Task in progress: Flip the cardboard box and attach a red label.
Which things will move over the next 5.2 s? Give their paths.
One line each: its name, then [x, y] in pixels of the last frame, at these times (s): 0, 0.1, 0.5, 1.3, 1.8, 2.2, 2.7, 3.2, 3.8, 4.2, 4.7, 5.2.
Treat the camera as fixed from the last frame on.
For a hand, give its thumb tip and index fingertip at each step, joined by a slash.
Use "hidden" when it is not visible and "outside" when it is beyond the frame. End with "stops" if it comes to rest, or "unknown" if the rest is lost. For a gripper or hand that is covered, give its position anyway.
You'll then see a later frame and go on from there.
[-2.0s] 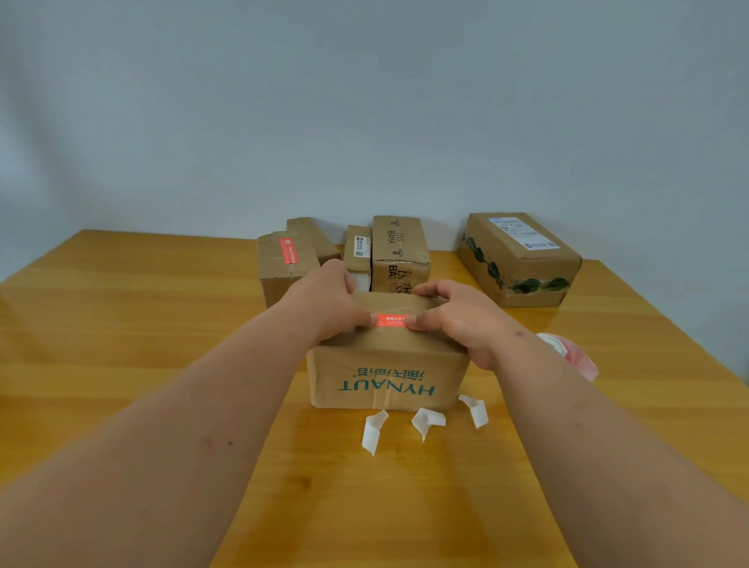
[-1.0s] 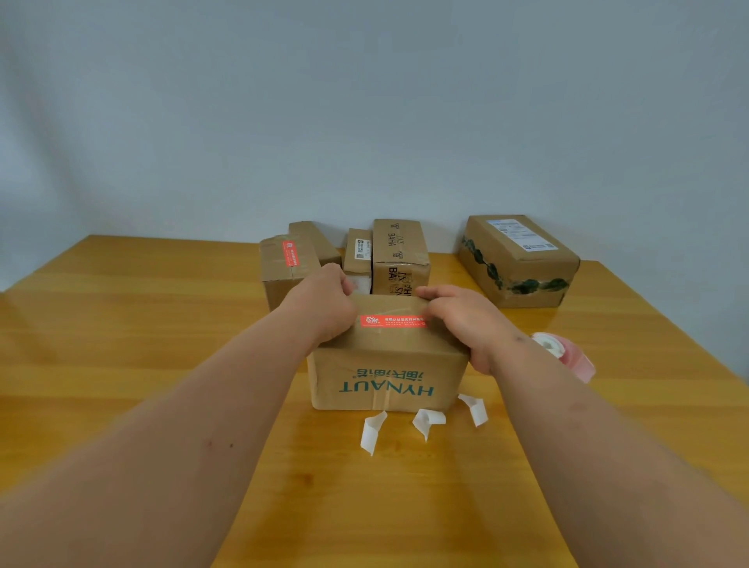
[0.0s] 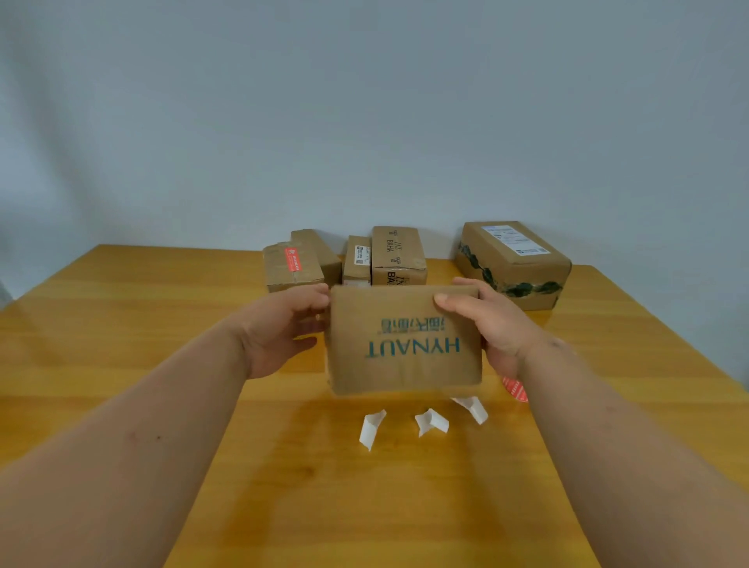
HYNAUT cardboard box: [404, 338] [406, 326] [388, 312] [394, 338] stops
roll of red labels: [523, 381] [523, 381] [523, 381] [523, 381] [523, 381] [523, 381] [529, 364] [532, 366] [528, 370] stops
left hand: [338, 309]/[341, 296] [339, 286]/[341, 301] [319, 292]/[321, 335] [391, 246]/[398, 238] [524, 302]/[530, 297] [530, 322]/[537, 323] [525, 327]/[535, 326] [540, 373]/[539, 359] [534, 365]/[532, 363] [532, 361]/[532, 365] [525, 357]/[520, 366] [524, 358]/[520, 370]
right hand: [432, 303]/[441, 287] [433, 287]/[444, 294] [452, 278]/[433, 307] [503, 282]/[488, 276] [616, 371]/[576, 359] [593, 379]/[565, 363] [594, 360]/[559, 356] [540, 370]/[540, 369] [541, 356]/[532, 338] [535, 357]/[531, 356] stops

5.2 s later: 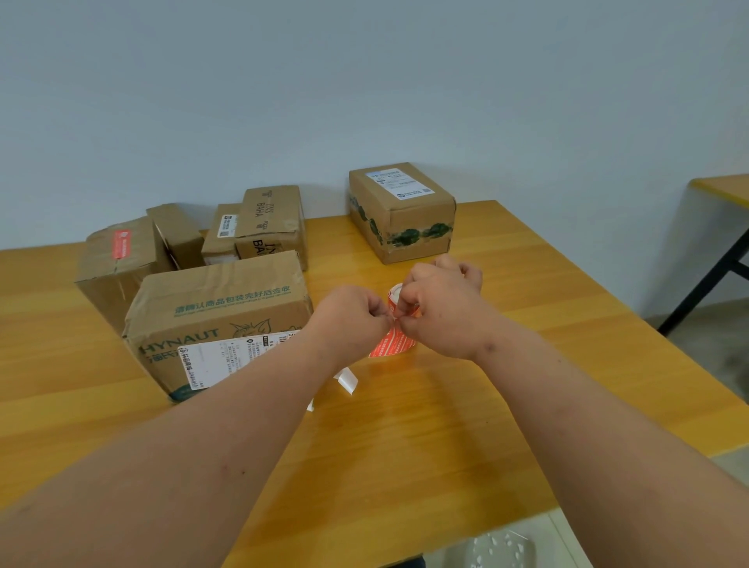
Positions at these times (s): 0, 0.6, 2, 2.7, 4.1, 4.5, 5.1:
left hand: [389, 314]/[387, 327] [391, 315]/[394, 325] [396, 305]/[396, 319] stops
right hand: [394, 313]/[394, 316] [393, 312]/[395, 319] [390, 312]/[387, 296] [388, 312]/[397, 305] stops

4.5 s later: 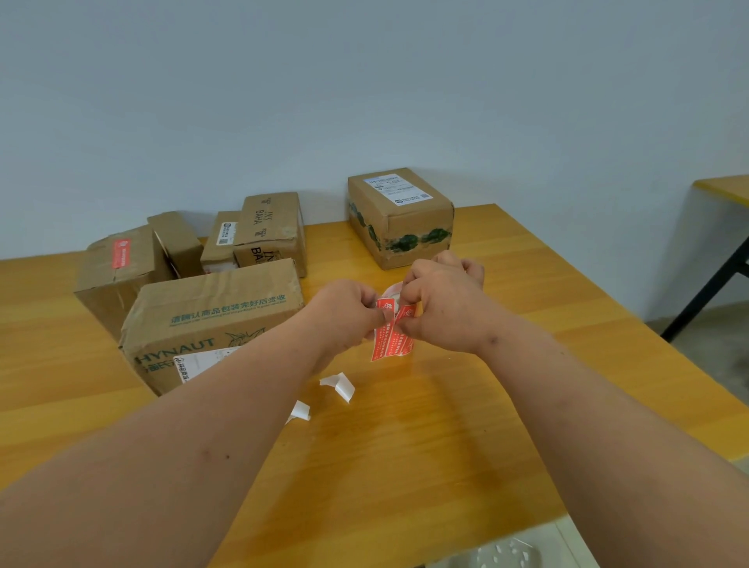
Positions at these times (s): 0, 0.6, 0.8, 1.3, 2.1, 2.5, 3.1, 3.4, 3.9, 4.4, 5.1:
red label: [383, 326] [385, 319] [384, 321] [384, 320] [384, 316] [390, 314] [381, 311] [385, 311] [381, 312] [381, 313] [374, 309]
left hand: [392, 309]/[389, 320] [397, 314]/[392, 325] [393, 316]/[392, 323] [396, 314]/[393, 319] [391, 318]/[394, 317] [399, 317]/[394, 315] [388, 313]/[393, 316] [397, 322]/[393, 323] [392, 320]/[396, 318] [392, 336]/[396, 320] [385, 324]/[387, 306]

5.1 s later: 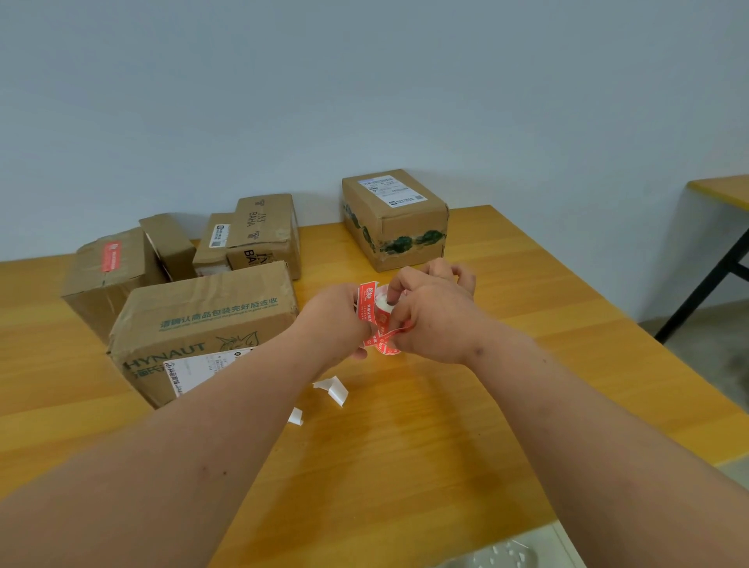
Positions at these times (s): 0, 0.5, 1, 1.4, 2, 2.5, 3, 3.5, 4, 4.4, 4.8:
red label: [367, 312] [363, 303] [365, 318] [319, 266] [232, 278] [224, 294] [218, 310] [230, 316] [216, 285] [208, 287] [197, 281]
white label backing strip: hidden hidden hidden hidden hidden hidden hidden hidden [266, 300] [333, 370] [326, 359]
left hand: [379, 327]/[381, 309] [373, 312]/[371, 301] [374, 340]/[382, 321] [321, 263]/[297, 265] [228, 267]/[232, 271] [226, 269]/[234, 275] [219, 273]/[224, 295] [215, 280]/[222, 300] [178, 293]/[189, 300] [156, 275]/[176, 285] [156, 269]/[172, 280]
right hand: [383, 337]/[384, 329] [392, 341]/[393, 332] [365, 276]/[376, 291] [325, 240]/[341, 264] [232, 266]/[229, 284] [217, 281]/[218, 291] [204, 279]/[218, 298] [218, 290]/[244, 303] [278, 310]/[296, 321] [342, 355]/[351, 362] [334, 340]/[337, 346]

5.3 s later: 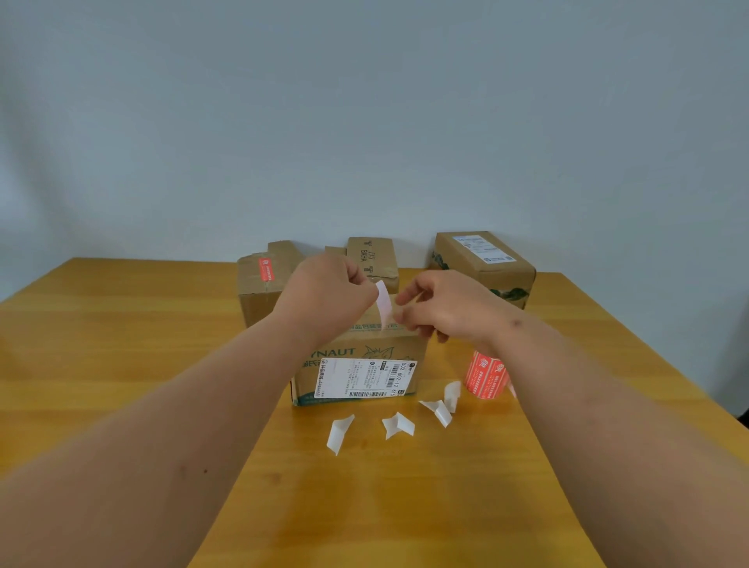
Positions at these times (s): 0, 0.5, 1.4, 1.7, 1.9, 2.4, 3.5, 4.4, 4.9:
red label: [383, 302] [382, 308] [368, 305] [367, 301] [376, 291] [362, 268] [364, 313] [362, 317] [364, 319]
left hand: [362, 289]/[363, 302] [367, 291]/[384, 292] [350, 306]/[362, 293] [345, 303]/[359, 285] [352, 279]/[360, 265] [362, 267]/[356, 260] [338, 300]/[342, 303] [342, 308]/[339, 303] [363, 306]/[330, 300]
right hand: [393, 316]/[394, 306] [399, 306]/[387, 306] [387, 304]/[386, 301] [389, 292]/[383, 292] [397, 270]/[379, 273] [355, 281]/[364, 271] [377, 299]/[369, 303] [380, 307]/[379, 303] [355, 302]/[385, 279]

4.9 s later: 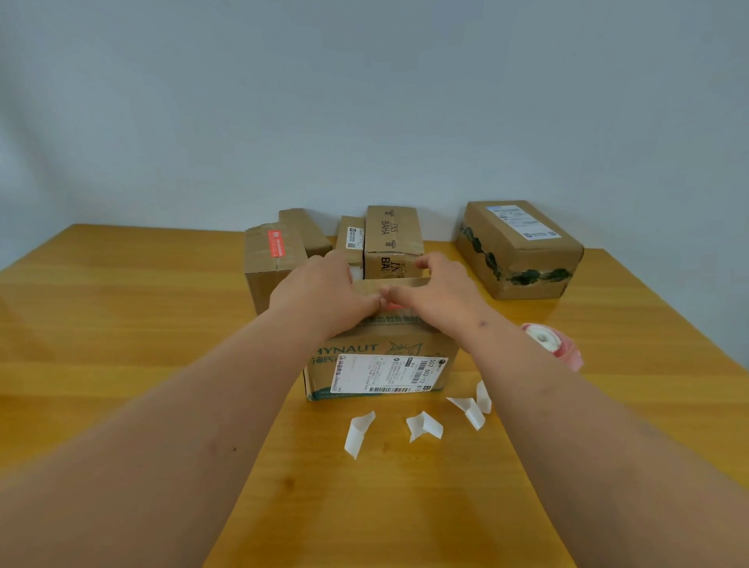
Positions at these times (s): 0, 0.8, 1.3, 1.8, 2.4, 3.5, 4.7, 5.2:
HYNAUT cardboard box: [382, 342] [382, 342] [382, 342] [382, 342] [379, 342] [176, 345] [132, 275] [147, 275]
red label: [387, 306] [383, 305] [382, 307] [385, 305] [380, 306] [180, 340] hidden hidden
small cardboard box with red sticker: [274, 262] [274, 262] [274, 262] [274, 262] [274, 262] [274, 262] [231, 263] [232, 260]
left hand: [387, 291]/[349, 283] [364, 300]/[349, 280] [378, 298]/[349, 282] [356, 288]/[348, 277] [361, 296]/[348, 278] [122, 273]/[103, 274] [217, 246]/[204, 229] [343, 265]/[349, 247]
right hand: [378, 286]/[412, 258] [391, 306]/[402, 272] [377, 302]/[399, 276] [405, 293]/[404, 273] [395, 301]/[401, 274] [207, 333]/[248, 284] [266, 278]/[268, 241] [371, 266]/[392, 242]

